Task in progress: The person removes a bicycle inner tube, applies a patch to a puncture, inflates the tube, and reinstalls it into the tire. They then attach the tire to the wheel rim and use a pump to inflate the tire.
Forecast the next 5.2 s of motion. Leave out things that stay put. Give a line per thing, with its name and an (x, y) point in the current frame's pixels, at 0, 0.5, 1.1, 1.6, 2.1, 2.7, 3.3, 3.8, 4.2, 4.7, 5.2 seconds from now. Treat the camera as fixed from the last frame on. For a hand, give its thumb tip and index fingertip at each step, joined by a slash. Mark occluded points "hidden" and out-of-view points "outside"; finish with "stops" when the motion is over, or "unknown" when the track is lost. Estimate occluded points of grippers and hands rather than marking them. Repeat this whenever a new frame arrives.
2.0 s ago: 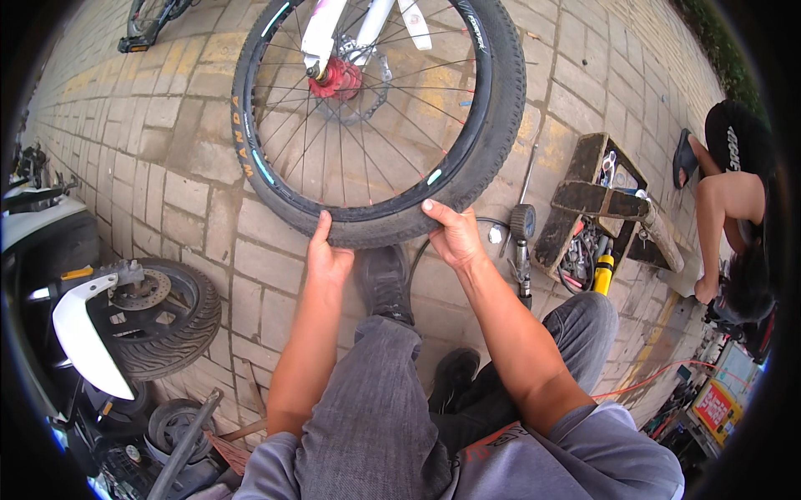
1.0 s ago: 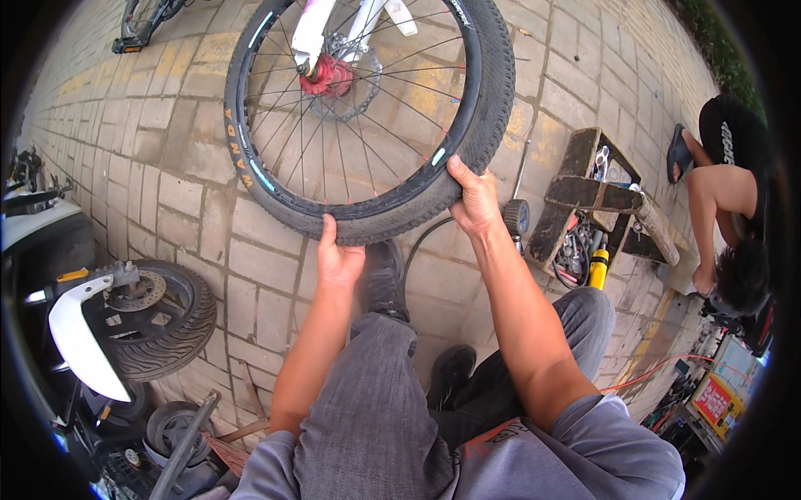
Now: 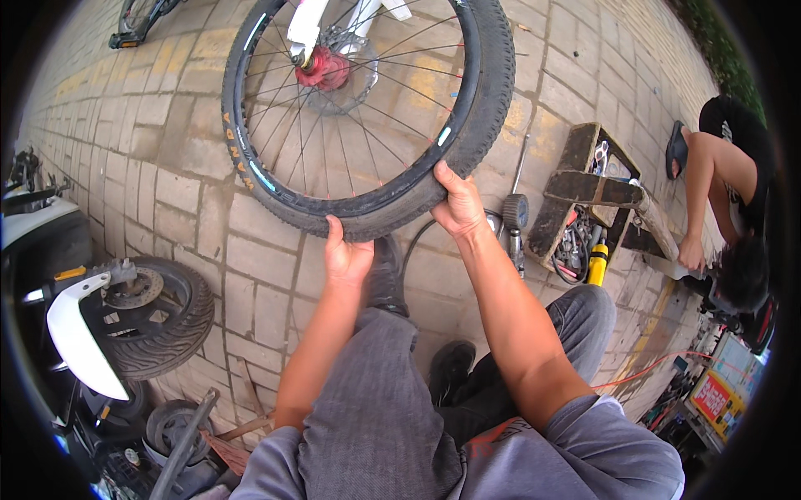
tire inflator with round gauge and black hose: (514, 212) (514, 212) (514, 212) (514, 212) (514, 212) (514, 212) (514, 212) (500, 217) (482, 227) (488, 225) (478, 227)
left hand: (326, 218)/(329, 194) (325, 218)/(329, 193) (279, 195)/(301, 184) (338, 220)/(344, 227) (364, 185)/(361, 187) (377, 173)/(369, 179) (347, 166)/(350, 178) (373, 197)/(363, 210) (388, 217)/(388, 234) (327, 171)/(354, 163) (346, 177)/(330, 147)
right hand: (441, 162)/(428, 143) (442, 164)/(431, 141) (477, 109)/(460, 112) (475, 157)/(489, 151) (398, 198)/(403, 199) (415, 187)/(419, 193) (429, 245)/(427, 241) (479, 292)/(485, 278) (469, 298)/(472, 284) (447, 342)/(452, 328) (349, 218)/(353, 215)

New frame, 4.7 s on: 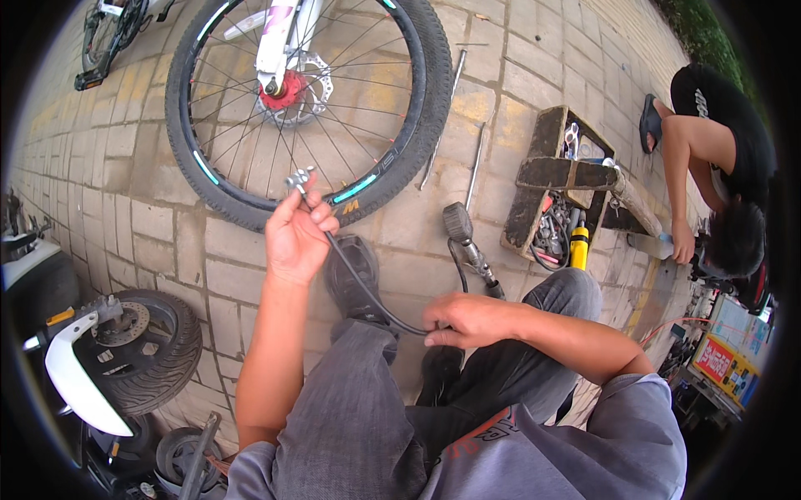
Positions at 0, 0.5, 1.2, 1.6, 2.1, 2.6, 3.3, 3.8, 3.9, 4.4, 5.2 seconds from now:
tire inflator with round gauge and black hose: (458, 224) (450, 225) (449, 225) (450, 227) (449, 225) (450, 225) (452, 225) (446, 225) (446, 224) (445, 227) (443, 232)
left hand: (290, 188)/(316, 176) (312, 189)/(294, 161) (328, 186)/(313, 155) (326, 189)/(313, 160) (325, 194)/(319, 158) (326, 195)/(322, 164) (327, 194)/(315, 185) (324, 192)/(313, 177) (324, 194)/(314, 178) (325, 195)/(313, 179) (329, 198)/(317, 184)
right hand: (430, 345)/(434, 330) (319, 231)/(324, 227) (354, 212)/(362, 205) (351, 214)/(360, 197) (352, 209)/(355, 197) (352, 208)/(353, 197) (352, 207)/(352, 201) (453, 271)/(465, 251) stops

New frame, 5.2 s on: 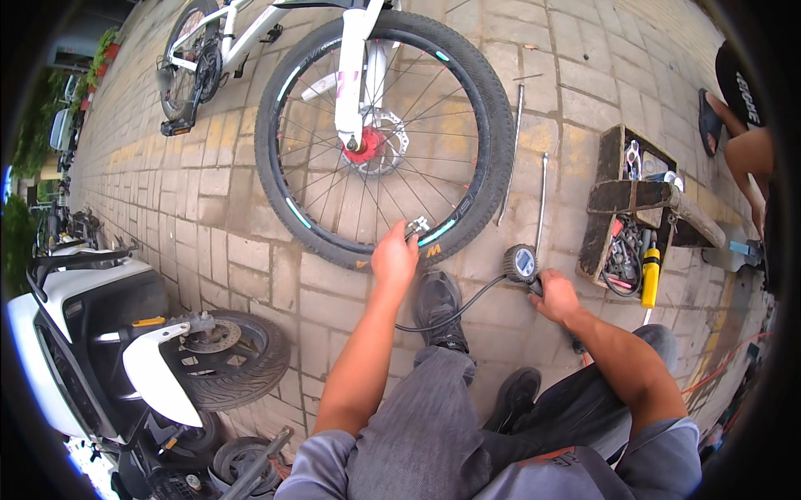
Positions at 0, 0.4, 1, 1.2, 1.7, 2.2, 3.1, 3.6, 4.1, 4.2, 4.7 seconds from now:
tire inflator with round gauge and black hose: (522, 264) (519, 262) (561, 310) (556, 321) (553, 314) (551, 338) (553, 321) (540, 320) (564, 324) (562, 323) (563, 330)
left hand: (415, 236)/(403, 223) (411, 239)/(401, 224) (407, 229)/(401, 228) (405, 224)/(402, 225) (406, 223)/(402, 218) (408, 221)/(397, 209) (401, 226)/(391, 212) (400, 219)/(396, 205) (472, 238)/(470, 220) (517, 296)/(524, 264) (391, 224)/(390, 208)
right hand: (534, 299)/(543, 283) (536, 303)/(542, 282) (563, 351)/(567, 322) (555, 360)/(560, 332) (554, 357)/(562, 330) (547, 380)/(559, 355) (552, 362)/(561, 337) (550, 361)/(566, 331) (552, 356)/(561, 333) (552, 354)/(559, 333) (539, 368)/(555, 346)

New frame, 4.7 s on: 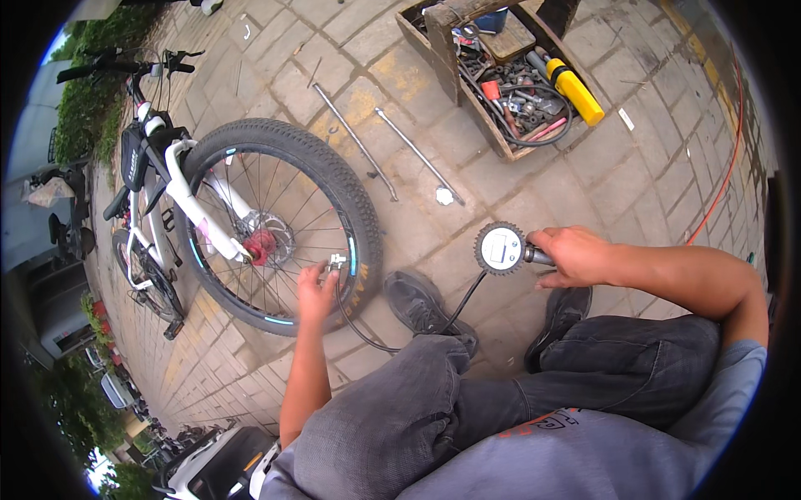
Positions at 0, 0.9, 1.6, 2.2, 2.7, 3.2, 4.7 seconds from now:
tire inflator with round gauge and black hose: (501, 247) (501, 259) (512, 229) (550, 96) (492, 76) (485, 63) (485, 63)
left hand: (334, 273)/(325, 263) (326, 265)/(324, 262) (313, 270)/(314, 263) (395, 141)/(398, 106) (519, 169)/(539, 129) (558, 193)/(575, 145) (350, 280)/(316, 247)
right hand: (542, 284)/(541, 250) (553, 286)/(538, 248) (554, 262)/(544, 226) (604, 172)/(607, 182) (554, 135)/(555, 145) (580, 176)/(586, 181) (556, 191)/(512, 158)

